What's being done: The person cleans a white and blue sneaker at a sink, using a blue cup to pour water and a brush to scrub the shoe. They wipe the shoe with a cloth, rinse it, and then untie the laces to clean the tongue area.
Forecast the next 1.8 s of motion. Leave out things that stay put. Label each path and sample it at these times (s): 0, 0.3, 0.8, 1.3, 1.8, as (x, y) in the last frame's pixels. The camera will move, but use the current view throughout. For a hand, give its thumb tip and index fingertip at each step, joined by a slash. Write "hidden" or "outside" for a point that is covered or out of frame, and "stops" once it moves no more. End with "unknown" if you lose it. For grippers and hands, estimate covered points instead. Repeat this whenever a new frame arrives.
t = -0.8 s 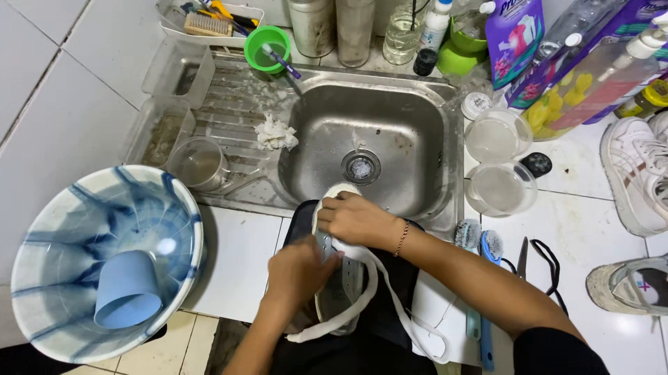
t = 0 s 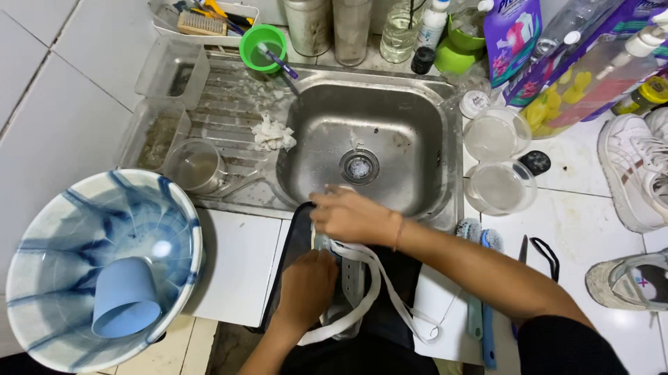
white shoelace: (363, 256) (354, 243) (335, 225) (322, 214) (323, 215)
left hand: (331, 261)/(325, 273) (325, 263)/(325, 275) (325, 231)/(329, 224) (272, 186)/(276, 184) (274, 207)/(277, 202)
right hand: (323, 226)/(327, 232) (338, 167)/(341, 163) (325, 256)/(321, 252) (338, 259)/(333, 259) (344, 260)/(334, 261)

